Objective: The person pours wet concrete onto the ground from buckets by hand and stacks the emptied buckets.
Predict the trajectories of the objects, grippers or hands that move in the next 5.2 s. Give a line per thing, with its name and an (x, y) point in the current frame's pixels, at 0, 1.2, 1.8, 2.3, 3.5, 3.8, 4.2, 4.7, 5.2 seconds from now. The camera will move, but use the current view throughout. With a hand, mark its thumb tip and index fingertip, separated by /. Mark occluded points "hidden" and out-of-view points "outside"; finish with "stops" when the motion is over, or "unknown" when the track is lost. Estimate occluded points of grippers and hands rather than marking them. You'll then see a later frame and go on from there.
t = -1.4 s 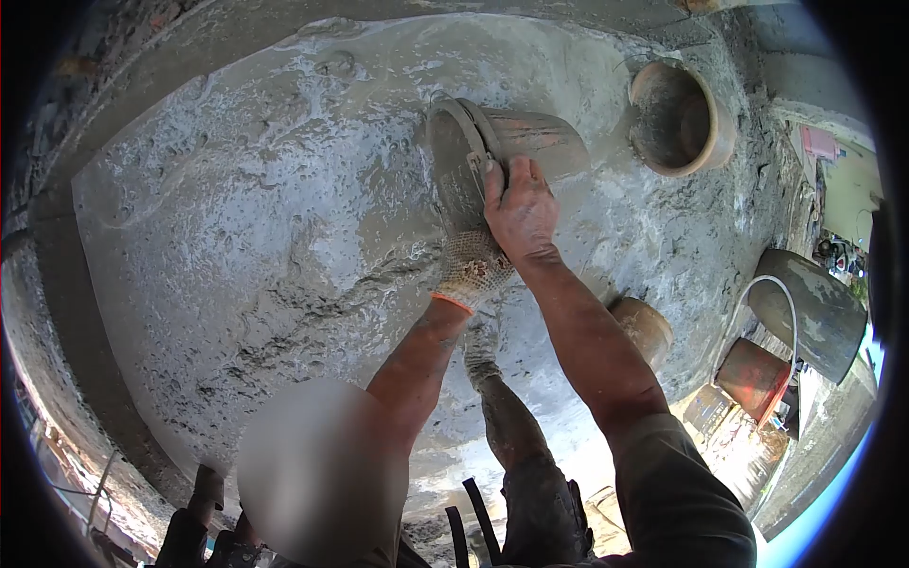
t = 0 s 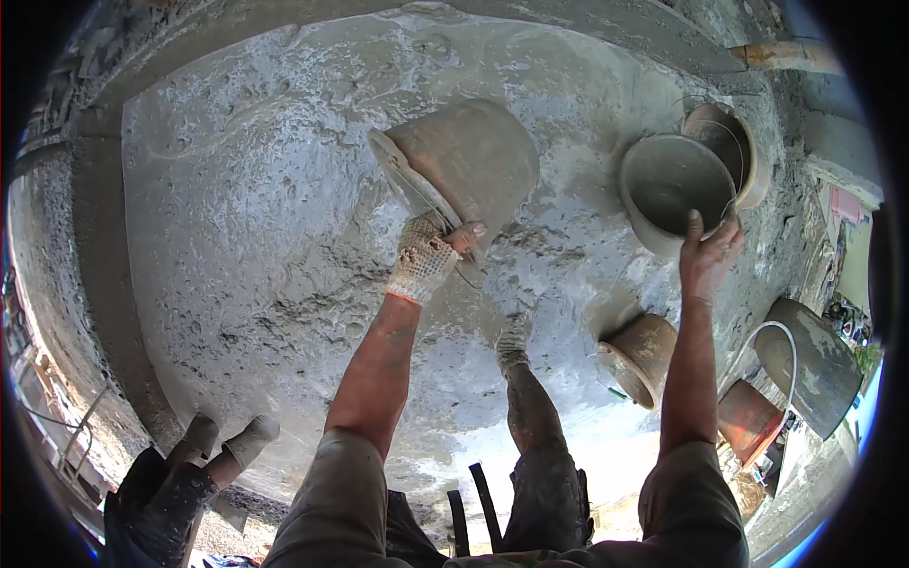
gray cement-coated bucket: (457, 170) (458, 126) (197, 320) (157, 397) hidden hidden hidden hidden hidden
gray bucket with orange streaks: (677, 192) (663, 171) (663, 171) (663, 171) (581, 200) (570, 193) (605, 190) (470, 248) (237, 366)
left hand: (469, 235)/(466, 231) (390, 215)/(397, 217) (199, 404)/(210, 405) (137, 419)/(143, 419) (576, 229)/(568, 231) (548, 291)/(537, 285) (559, 277)/(547, 293) (362, 381)/(370, 383) (191, 463)/(205, 464)
right hand: (698, 212)/(728, 207) (492, 195)/(528, 162) (240, 361)/(235, 331) (249, 382)/(256, 361) (624, 287)/(645, 251) (554, 267)/(617, 241) (624, 264)/(658, 232) (432, 355)/(443, 336) (254, 413)/(262, 380)

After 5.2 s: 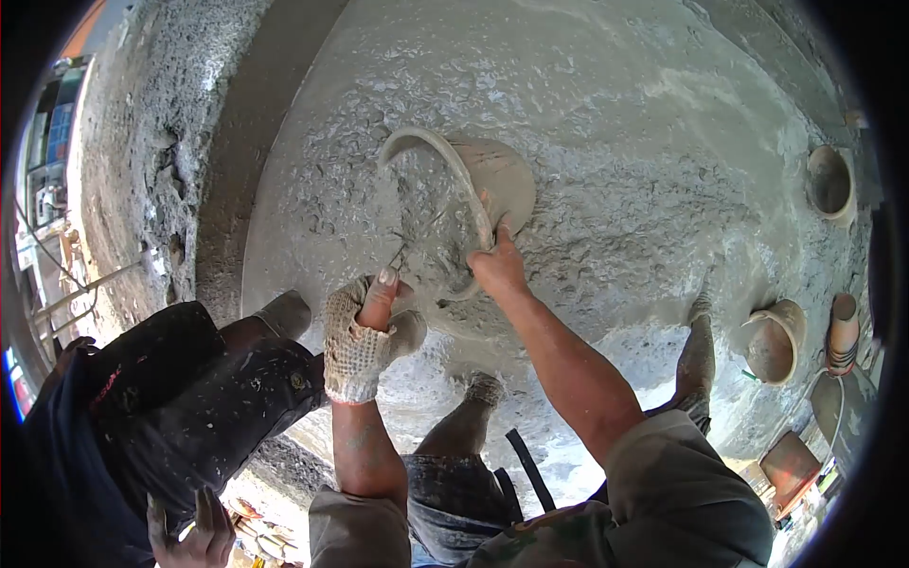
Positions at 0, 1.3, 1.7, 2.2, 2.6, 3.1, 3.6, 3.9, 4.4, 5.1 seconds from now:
orange bucket with white and green handle: (774, 342) (798, 251) (803, 130) (702, 60) (460, 61) (362, 74) (533, 32) hidden hidden hidden
pale orange bucket with wire handle: (831, 185) (831, 185) (831, 185) (831, 185) (831, 185) (831, 185) (831, 185) (827, 187) (822, 161) (705, 129)
left hand: (396, 266)/(402, 293) (776, 218)/(765, 226) (793, 117)/(779, 132) (640, 67)/(635, 93) (383, 161)/(391, 188) (274, 138)/(276, 146) (621, 93)/(598, 82) (774, 154)/(765, 139) (784, 136)/(780, 148) (638, 180)/(645, 199)
right hand: (481, 263)/(515, 220) (830, 282)/(830, 271) (794, 154)/(813, 166) (695, 107)/(726, 99) (475, 140)/(516, 102) (411, 154)/(420, 147) (807, 225)/(814, 240) (832, 219)/(840, 226) (837, 200)/(837, 196) (704, 184)/(736, 164)

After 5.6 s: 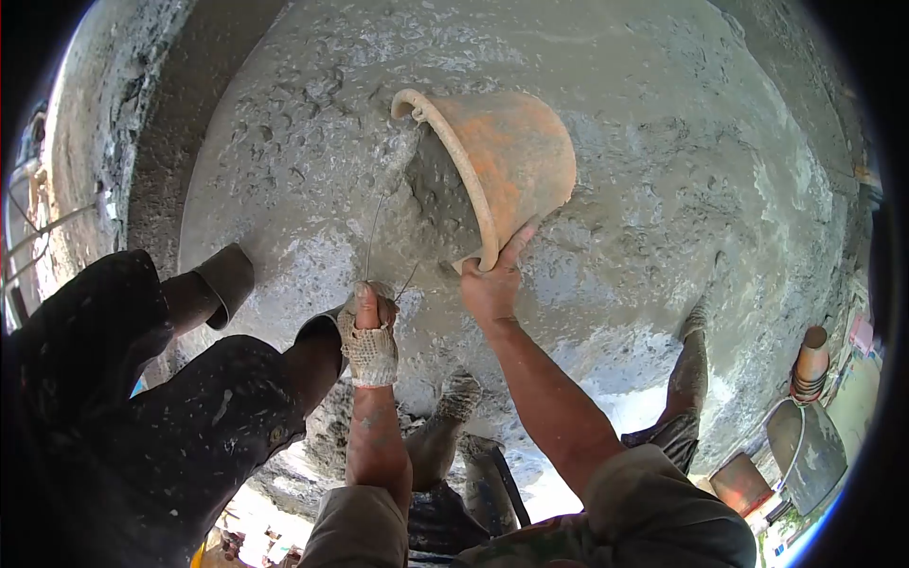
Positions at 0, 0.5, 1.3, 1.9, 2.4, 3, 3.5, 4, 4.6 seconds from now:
pale orange bucket with wire handle: (487, 173) (454, 176) hidden hidden hidden hidden hidden hidden hidden
left hand: (358, 280)/(374, 318) (406, 250)/(426, 211) outside (748, 515)/(728, 506) outside (598, 529)/(602, 520) (718, 530)/(718, 523) (655, 552)/(664, 527) (572, 516)/(570, 507)
right hand: (475, 256)/(543, 226) (539, 247)/(539, 222) (864, 274)/(863, 277) (855, 304)/(852, 294) (835, 403)/(835, 401) unknown

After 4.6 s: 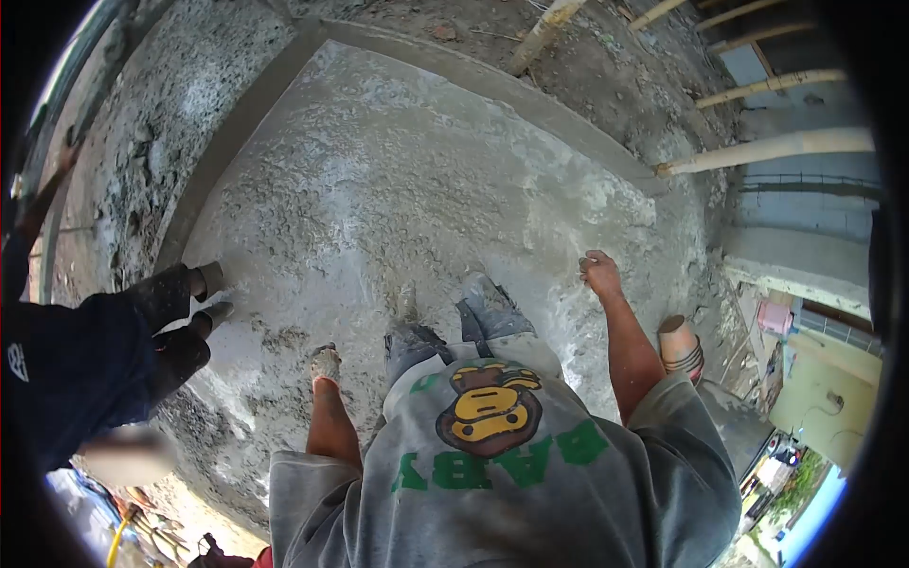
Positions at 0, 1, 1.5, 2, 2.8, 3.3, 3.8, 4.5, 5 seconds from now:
gray cement-coated bucket: hidden (568, 386) (593, 357) (591, 312) (543, 209) (404, 199) (277, 190) (361, 209) (361, 209)
gray cement-coated bucket: hidden hidden hidden hidden (521, 349) (521, 349) (521, 349) (542, 355) (550, 346)
left hand: (336, 357)/(334, 353) (565, 341)/(561, 335) (590, 324)/(585, 307) (585, 305)/(570, 311) (495, 206)/(491, 226) (344, 235)/(346, 239) (247, 197)/(240, 214) (434, 213)/(434, 196) (531, 342)/(515, 347)
right hand: (577, 264)/(579, 259) (555, 396)/(544, 416) (602, 383)/(609, 383) (584, 341)/(601, 348) (538, 237)/(560, 235) (404, 242)/(424, 226) (283, 224)/(304, 215) (546, 367)/(560, 369) (579, 351)/(588, 342)

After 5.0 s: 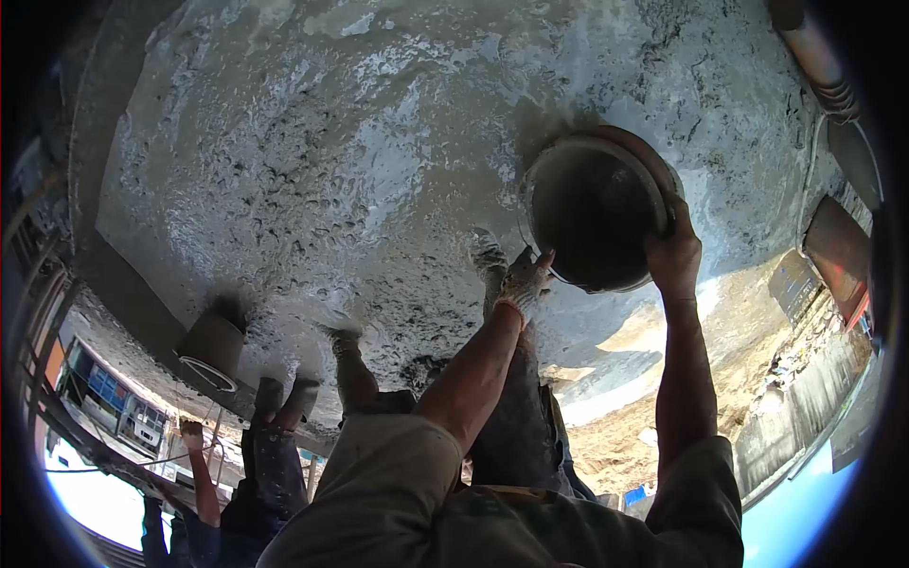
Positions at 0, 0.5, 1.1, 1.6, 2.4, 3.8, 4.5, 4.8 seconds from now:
gray cement-coated bucket: (598, 209) (511, 112) (297, 4) (169, 169) (179, 359) hidden hidden hidden
muddy red bucket with yellow handle: hidden hidden (596, 146) (596, 146) (596, 146) (689, 211) (273, 8) (171, 95)
left hand: (546, 246)/(535, 251) (353, 123)/(353, 130) (203, 114)/(225, 126) (169, 256)/(183, 261) (162, 400)/(172, 400) (617, 127)/(607, 127) (240, 108)/(244, 98) (162, 176)/(176, 167)
right hand: (656, 232)/(671, 191) (593, 195)/(596, 159) (314, 72)/(348, 33) (200, 221)/(184, 203) (188, 359)/(191, 332) (737, 276)/(731, 278) (285, 72)/(339, 26) (194, 134)/(197, 97)

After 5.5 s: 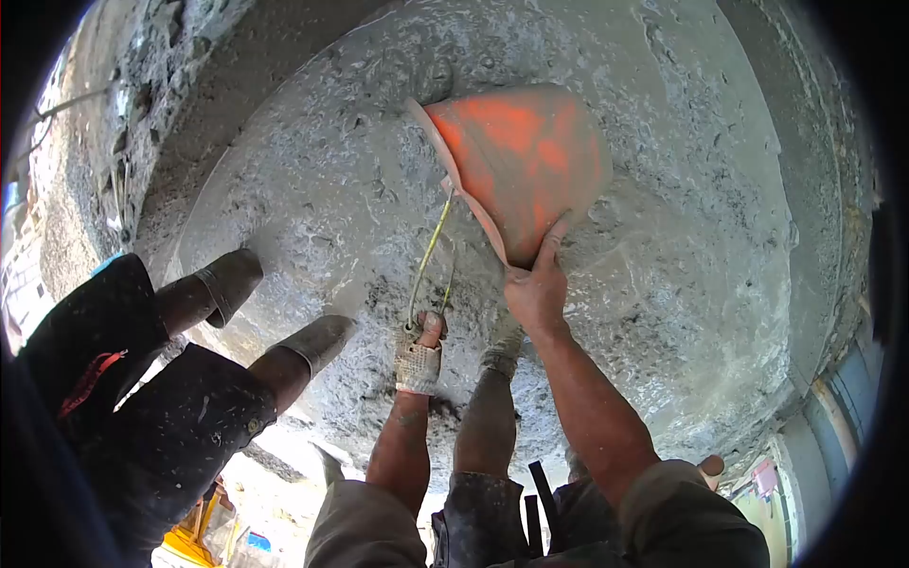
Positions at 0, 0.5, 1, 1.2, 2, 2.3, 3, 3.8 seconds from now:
muddy red bucket with yellow handle: (518, 168) (378, 262) (478, 246) (478, 246) hidden hidden hidden hidden
muddy red bucket with yellow handle: (630, 485) (630, 485) (630, 485) (628, 487) (658, 436) (674, 417) (581, 458) (574, 463)
left hand: (431, 313)/(437, 322) (289, 373)/(300, 388) (639, 416)/(602, 392) (665, 451)/(659, 437) (647, 510)/(634, 498) (627, 532)/(614, 522) (553, 541)/(538, 534) (585, 492)/(577, 505)
right hand: (524, 263)/(572, 213) (436, 307)/(450, 294) (648, 464)/(650, 453) (645, 511)/(650, 509) (656, 500)/(654, 497) (665, 510)/(673, 490) (572, 482)/(568, 469) (563, 480)/(564, 472)

